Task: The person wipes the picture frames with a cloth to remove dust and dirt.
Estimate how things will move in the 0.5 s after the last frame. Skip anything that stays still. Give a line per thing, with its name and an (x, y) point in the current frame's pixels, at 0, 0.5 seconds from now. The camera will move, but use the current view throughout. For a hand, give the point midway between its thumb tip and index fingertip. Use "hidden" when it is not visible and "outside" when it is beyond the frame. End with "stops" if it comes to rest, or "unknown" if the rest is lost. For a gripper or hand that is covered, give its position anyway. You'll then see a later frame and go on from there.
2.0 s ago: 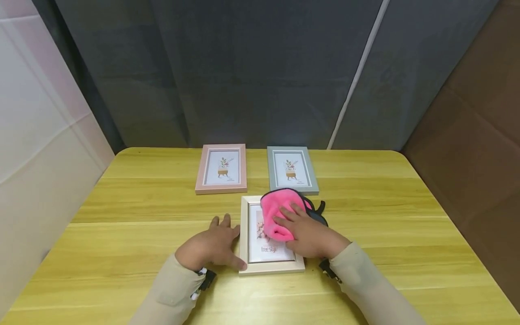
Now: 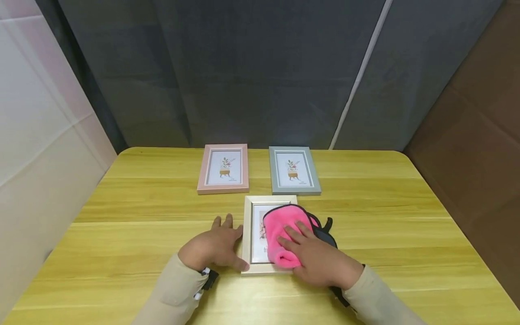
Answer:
pink and dark gray cleaning cloth: (291, 233) (288, 208)
right hand: (274, 250) (270, 221)

